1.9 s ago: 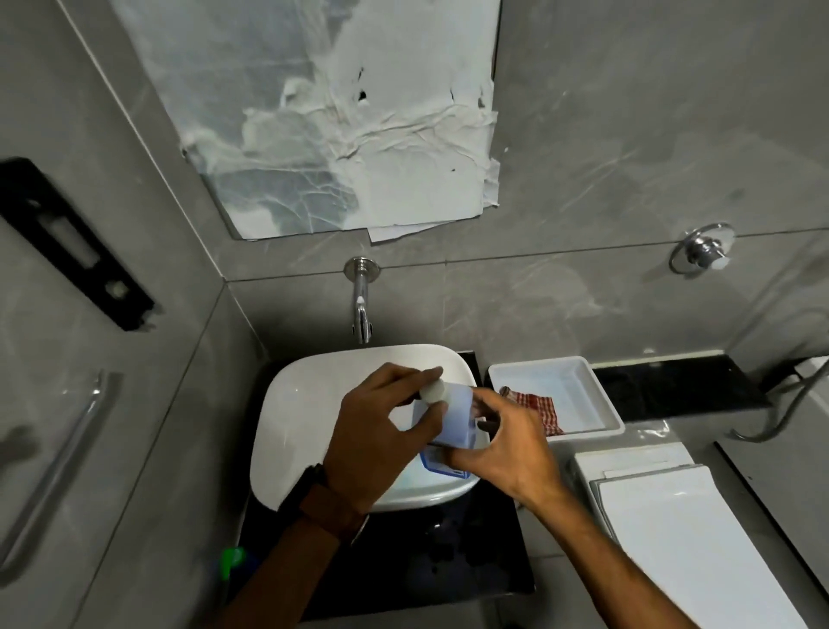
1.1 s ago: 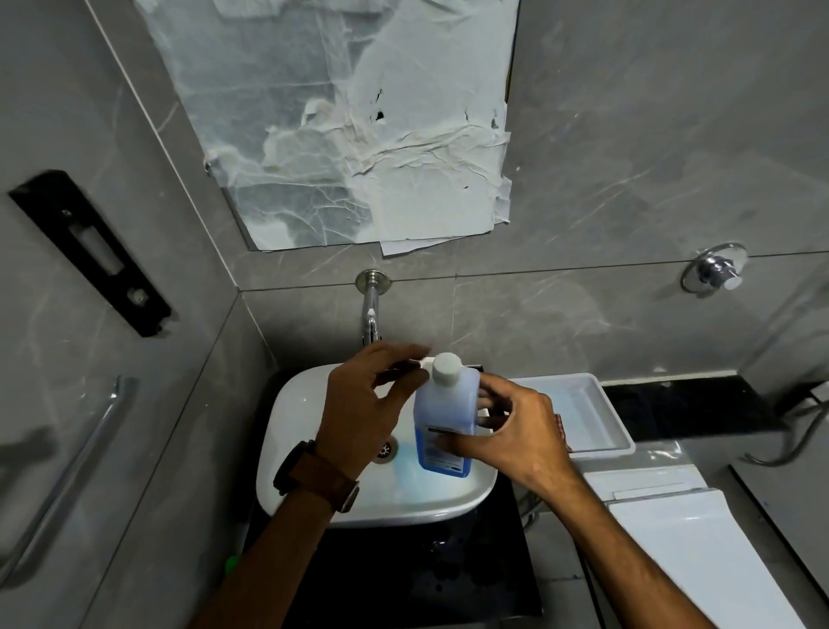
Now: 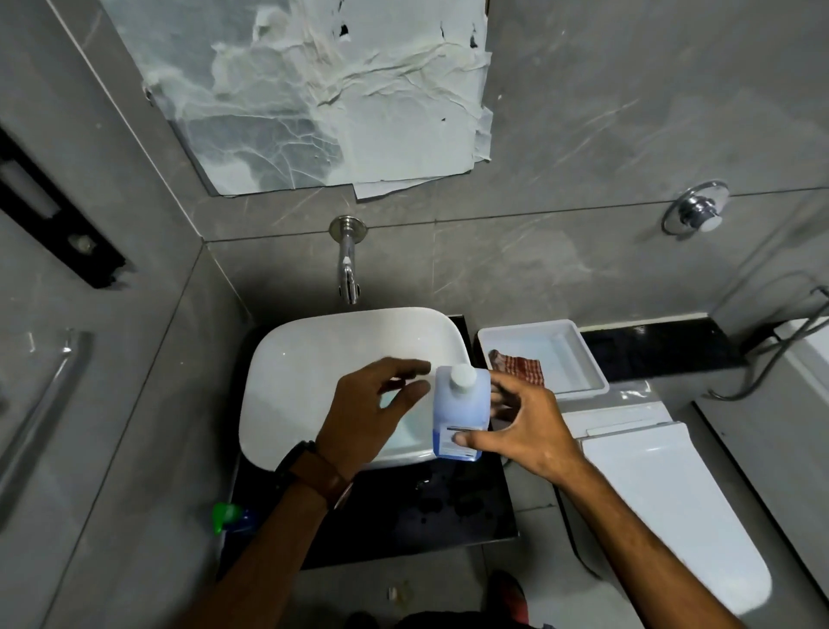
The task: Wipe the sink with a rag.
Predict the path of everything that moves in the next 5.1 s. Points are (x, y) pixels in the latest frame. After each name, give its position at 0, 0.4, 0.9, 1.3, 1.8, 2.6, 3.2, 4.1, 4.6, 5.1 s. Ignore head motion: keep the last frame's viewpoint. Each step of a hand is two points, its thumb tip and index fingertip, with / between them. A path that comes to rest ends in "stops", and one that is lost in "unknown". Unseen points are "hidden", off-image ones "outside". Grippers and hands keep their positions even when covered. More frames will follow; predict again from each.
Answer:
blue liquid bottle with white cap: (461, 412) (479, 458) (477, 488) (479, 490) (505, 452) (564, 342) (562, 338) stops
red and white checked rag: (518, 370) (518, 370) (518, 370) (518, 370) (518, 370) (518, 370) (518, 370) (506, 367) (485, 464) (477, 472)
left hand: (424, 385)/(425, 368) (458, 476)/(459, 445) (460, 505)/(460, 475) (463, 522)/(452, 474) (512, 468)/(497, 434) (574, 349)/(559, 323) (568, 342)/(552, 321) (513, 387)/(494, 366) (475, 488)/(454, 464) (326, 558)/(287, 564)
right hand: (458, 440)/(468, 376) (479, 493)/(485, 435) (482, 512)/(486, 466) (484, 533)/(501, 476) (521, 459)/(521, 440) (574, 345)/(578, 329) (572, 344)/(577, 327) (519, 367)/(514, 366) (493, 470)/(481, 451) (463, 490)/(457, 448)

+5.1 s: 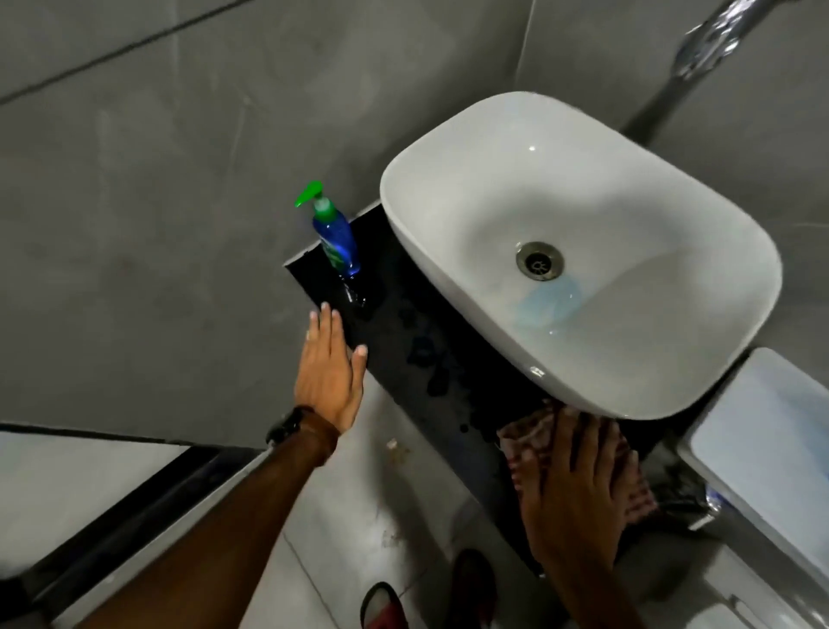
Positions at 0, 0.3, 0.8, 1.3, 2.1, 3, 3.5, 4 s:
red and white checked rag: (570, 464) (523, 444) (410, 320) (427, 353) (546, 473) (427, 379) (549, 475) (596, 448)
left hand: (358, 346)/(331, 314) (347, 331)/(324, 299) stops
right hand: (534, 458)/(578, 416) (472, 433)/(519, 395) (377, 336)/(395, 291) (392, 369)/(408, 323) (506, 482)/(542, 436) (390, 403)/(404, 352) (520, 499)/(545, 452) (621, 411)/(646, 388)

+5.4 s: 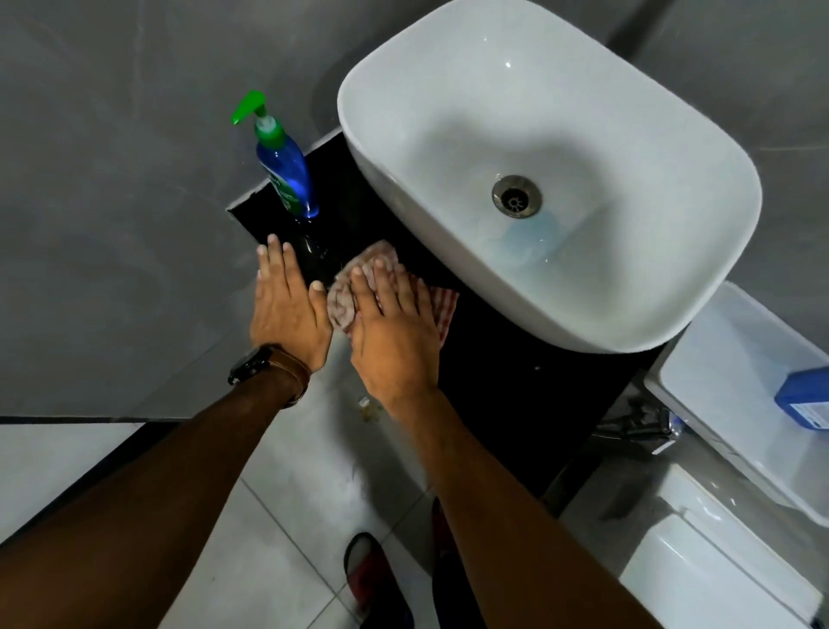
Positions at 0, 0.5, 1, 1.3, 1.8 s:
red and white checked rag: (389, 296) (542, 424) (745, 385) (758, 346) (760, 360)
left hand: (310, 283)/(281, 250) (490, 418)/(467, 365) (716, 406)/(704, 356) (727, 372)/(749, 333) (706, 383)/(712, 337)
right hand: (357, 329)/(362, 273) (515, 475)/(501, 425) (763, 405)/(739, 382) (763, 363)/(750, 346) (725, 371)/(707, 372)

